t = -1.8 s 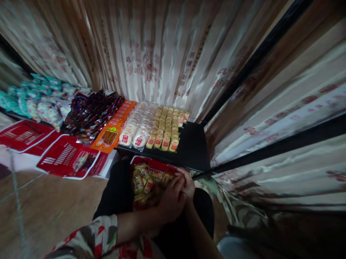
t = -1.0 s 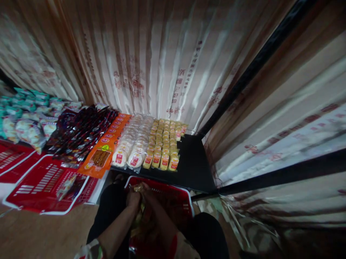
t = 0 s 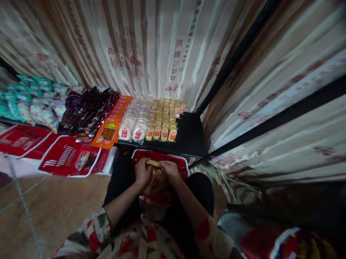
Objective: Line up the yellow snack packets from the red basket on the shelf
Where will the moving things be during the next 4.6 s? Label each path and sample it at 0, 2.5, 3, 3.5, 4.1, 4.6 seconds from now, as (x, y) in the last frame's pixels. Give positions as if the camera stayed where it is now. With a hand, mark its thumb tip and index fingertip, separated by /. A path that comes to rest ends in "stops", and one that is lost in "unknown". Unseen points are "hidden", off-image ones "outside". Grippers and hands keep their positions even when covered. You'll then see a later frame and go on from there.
yellow snack packet: (154, 164) hidden hidden (178, 114) stops

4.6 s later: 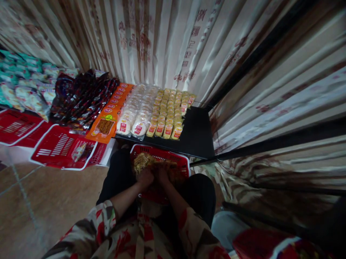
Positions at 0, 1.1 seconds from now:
left hand: (150, 173)/(151, 170) (157, 170)/(159, 161)
right hand: (155, 170)/(153, 167) (167, 175)/(166, 174)

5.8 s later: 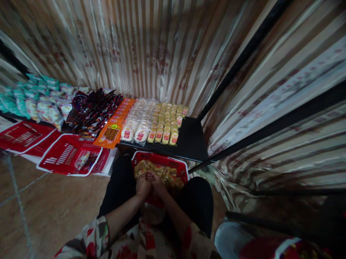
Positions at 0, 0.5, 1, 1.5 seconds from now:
yellow snack packet: hidden hidden (160, 175) (175, 165)
left hand: (148, 178)/(147, 174) (149, 183)/(150, 176) (154, 179)/(156, 172) (172, 171)/(173, 168)
right hand: (149, 178)/(145, 173) (149, 182)/(148, 176) (162, 178)/(161, 172) (177, 168)/(178, 162)

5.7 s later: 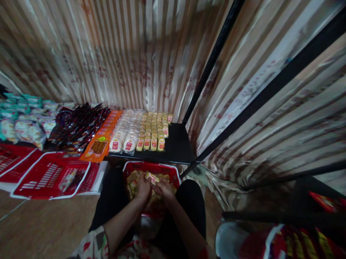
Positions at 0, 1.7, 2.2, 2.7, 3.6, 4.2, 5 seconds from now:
yellow snack packet: (152, 179) (167, 134) stops
yellow snack packet: hidden hidden hidden hidden hidden (154, 183) (166, 169)
left hand: (148, 177)/(146, 172) (181, 136)/(179, 133) unknown

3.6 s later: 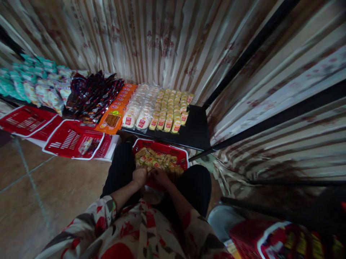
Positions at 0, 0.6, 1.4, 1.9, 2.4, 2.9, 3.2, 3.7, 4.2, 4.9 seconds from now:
yellow snack packet: hidden (165, 163) (180, 152) (184, 147) (190, 124) (185, 121) stops
left hand: (147, 173)/(147, 170) (159, 168)/(161, 160) (177, 155)/(177, 155) (183, 141)/(182, 144) (187, 138)/(189, 132) (186, 137)/(187, 134) (185, 137)/(187, 134) (178, 145)/(183, 143) (157, 160)/(159, 160) (143, 159)/(144, 158)

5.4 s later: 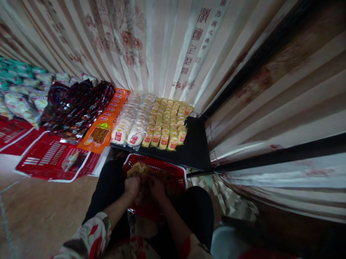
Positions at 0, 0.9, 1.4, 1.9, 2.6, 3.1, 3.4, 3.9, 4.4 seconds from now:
yellow snack packet: hidden (174, 183) (192, 152) (183, 143) (181, 141) stops
left hand: (137, 180)/(140, 180) (164, 181)/(170, 168) (188, 169)/(190, 160) (181, 159)/(183, 153) (178, 157)/(181, 151) (174, 160)/(179, 157) (161, 179)/(166, 179) (156, 186)/(159, 187) (146, 186)/(149, 181)
right hand: (151, 183)/(147, 178) (174, 185)/(173, 176) (191, 153)/(191, 148) (186, 147)/(188, 141) (182, 144)/(182, 138) (184, 149)/(187, 144) (175, 167)/(172, 163) (165, 179)/(166, 178) (152, 188)/(154, 187)

